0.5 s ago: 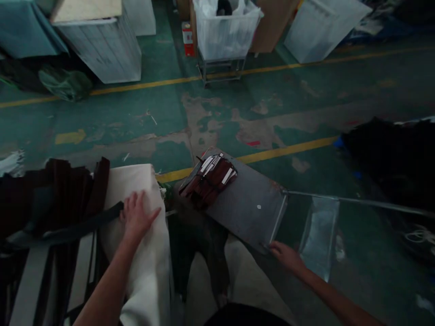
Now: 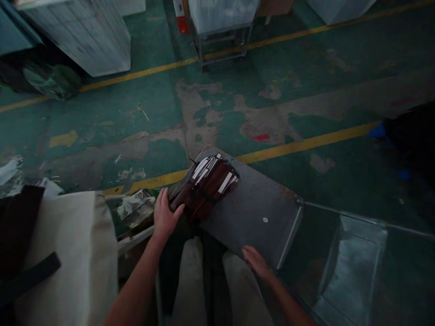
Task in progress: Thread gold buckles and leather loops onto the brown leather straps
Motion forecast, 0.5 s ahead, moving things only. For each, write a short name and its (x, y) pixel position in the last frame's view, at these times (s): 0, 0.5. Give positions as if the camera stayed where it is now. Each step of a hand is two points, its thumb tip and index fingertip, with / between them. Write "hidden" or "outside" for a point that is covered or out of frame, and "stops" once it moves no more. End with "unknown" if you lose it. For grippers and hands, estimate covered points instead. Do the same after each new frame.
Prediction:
left hand: (179, 204)/(164, 191) (191, 171)/(192, 178)
right hand: (243, 250)/(242, 249) (222, 196)/(220, 199)

